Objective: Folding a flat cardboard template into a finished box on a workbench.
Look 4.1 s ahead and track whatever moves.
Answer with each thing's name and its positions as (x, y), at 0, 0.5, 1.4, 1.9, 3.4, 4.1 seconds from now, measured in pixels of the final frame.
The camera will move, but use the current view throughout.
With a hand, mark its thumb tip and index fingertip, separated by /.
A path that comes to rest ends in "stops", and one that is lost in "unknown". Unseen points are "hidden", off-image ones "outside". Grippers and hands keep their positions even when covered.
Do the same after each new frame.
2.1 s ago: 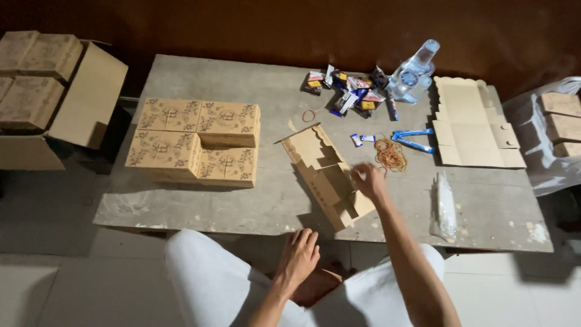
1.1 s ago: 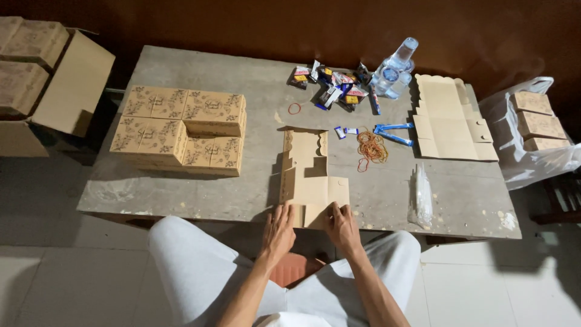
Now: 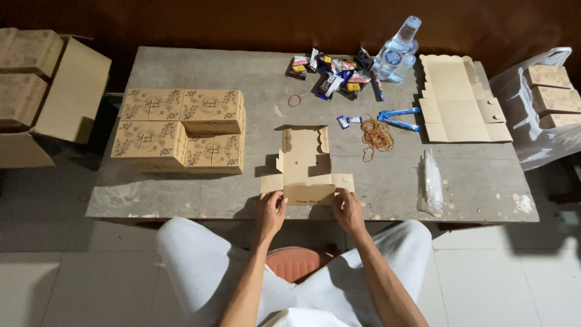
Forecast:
left hand: (286, 199)/(284, 196) (294, 200)/(288, 197) (292, 205)/(286, 197) (279, 205)/(283, 194) (290, 201)/(284, 201) (279, 209)/(277, 200)

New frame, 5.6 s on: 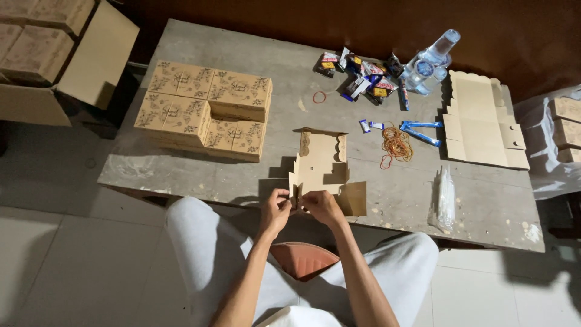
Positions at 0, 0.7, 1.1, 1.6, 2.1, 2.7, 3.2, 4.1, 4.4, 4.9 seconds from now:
left hand: (288, 202)/(287, 193) (292, 201)/(285, 190) (290, 203)/(287, 195) (293, 204)/(293, 197) (298, 204)/(295, 195) (301, 203)/(298, 198) (355, 210)/(345, 207) (354, 206)/(349, 199) stops
right hand: (303, 201)/(300, 200) (303, 201)/(300, 202) (299, 207)/(300, 203) (300, 203)/(301, 200) (306, 204)/(304, 197) (312, 205)/(303, 201) (361, 209)/(359, 212) (356, 204)/(353, 210) (356, 205)/(354, 211) (361, 202)/(357, 207)

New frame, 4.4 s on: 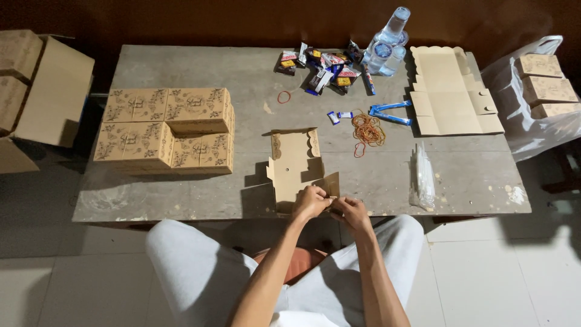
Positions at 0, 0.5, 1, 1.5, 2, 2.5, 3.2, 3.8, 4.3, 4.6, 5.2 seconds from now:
brown cardboard box template: (300, 174) (293, 175) (295, 174) (297, 176) (297, 180) (299, 180) (301, 183) stops
left hand: (331, 201)/(326, 195) (331, 202)/(326, 196) (328, 203)/(331, 194) (285, 195)/(269, 179) (275, 199)/(266, 178) (280, 195)/(282, 186) (272, 194)/(271, 178) (279, 189)/(274, 182) (282, 192)/(279, 183) (279, 195)/(263, 178) (273, 194)/(270, 184)
right hand: (333, 199)/(333, 205) (336, 196)/(334, 201) (334, 195)/(331, 201) (326, 194)/(338, 187) (326, 195)/(327, 169) (322, 195)/(320, 168) (327, 191)/(330, 168) (326, 185)/(336, 169) (277, 189)/(281, 192) stops

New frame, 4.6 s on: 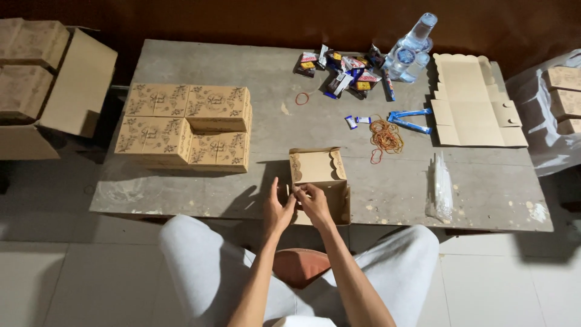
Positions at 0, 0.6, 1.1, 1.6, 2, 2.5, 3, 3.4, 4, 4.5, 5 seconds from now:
left hand: (293, 196)/(277, 178) (286, 195)/(283, 184) (288, 194)/(285, 184) (290, 194)/(285, 184) (290, 193)/(284, 183) (295, 193)/(289, 185) (293, 195)/(288, 185) (294, 193)/(288, 188) (294, 195)/(291, 188) (292, 194)/(289, 195) (332, 183)/(326, 184)
right hand: (296, 188)/(295, 191) (295, 188)/(294, 192) (295, 188)/(294, 193) (294, 187)/(293, 193) (294, 191)/(295, 193) (300, 194)/(298, 195) (296, 191)/(296, 193) (300, 193)/(299, 196) (299, 190)/(297, 195) (301, 201)/(298, 197) (353, 190)/(358, 192)

